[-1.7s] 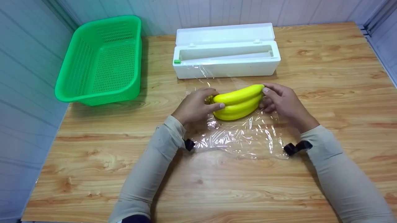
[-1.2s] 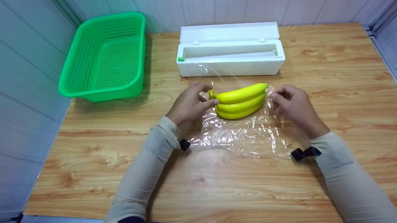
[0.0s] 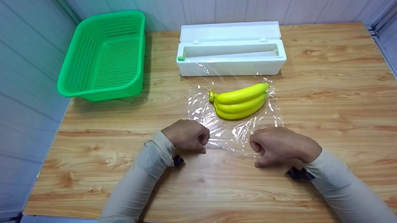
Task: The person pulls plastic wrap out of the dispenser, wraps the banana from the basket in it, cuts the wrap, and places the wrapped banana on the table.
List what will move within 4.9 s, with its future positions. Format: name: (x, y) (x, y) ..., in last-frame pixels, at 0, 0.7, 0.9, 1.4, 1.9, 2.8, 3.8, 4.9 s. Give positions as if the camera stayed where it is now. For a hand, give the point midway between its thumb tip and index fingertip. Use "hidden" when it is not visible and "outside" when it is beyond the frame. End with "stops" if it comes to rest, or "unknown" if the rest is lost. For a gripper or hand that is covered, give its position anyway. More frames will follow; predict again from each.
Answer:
clear plastic wrap sheet: (235, 120) (234, 116) (234, 113) (236, 101) (237, 98) (234, 96) (236, 96) (237, 95)
left hand: (201, 148) (201, 138) (202, 131) (203, 115) (205, 102) (203, 84) (206, 84) (208, 85)
right hand: (257, 157) (262, 140) (263, 136) (268, 118) (267, 102) (262, 87) (259, 88) (263, 91)

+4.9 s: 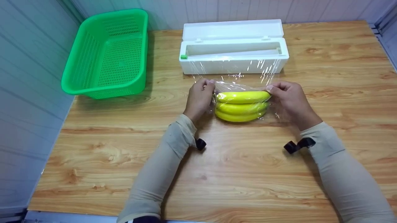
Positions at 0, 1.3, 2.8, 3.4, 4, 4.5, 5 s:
left hand: (211, 83) (223, 87) (236, 96) stops
right hand: (266, 89) (265, 91) (274, 85) (275, 93) (271, 93) (263, 88) (262, 92)

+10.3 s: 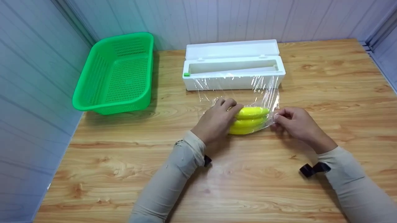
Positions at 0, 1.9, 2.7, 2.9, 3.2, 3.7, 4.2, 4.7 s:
left hand: (237, 110) (240, 111) (239, 110) (238, 110) (236, 108) (233, 105) (232, 105) (222, 95)

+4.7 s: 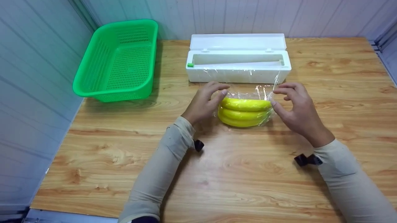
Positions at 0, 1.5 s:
left hand: (226, 87) (203, 74)
right hand: (270, 96) (225, 73)

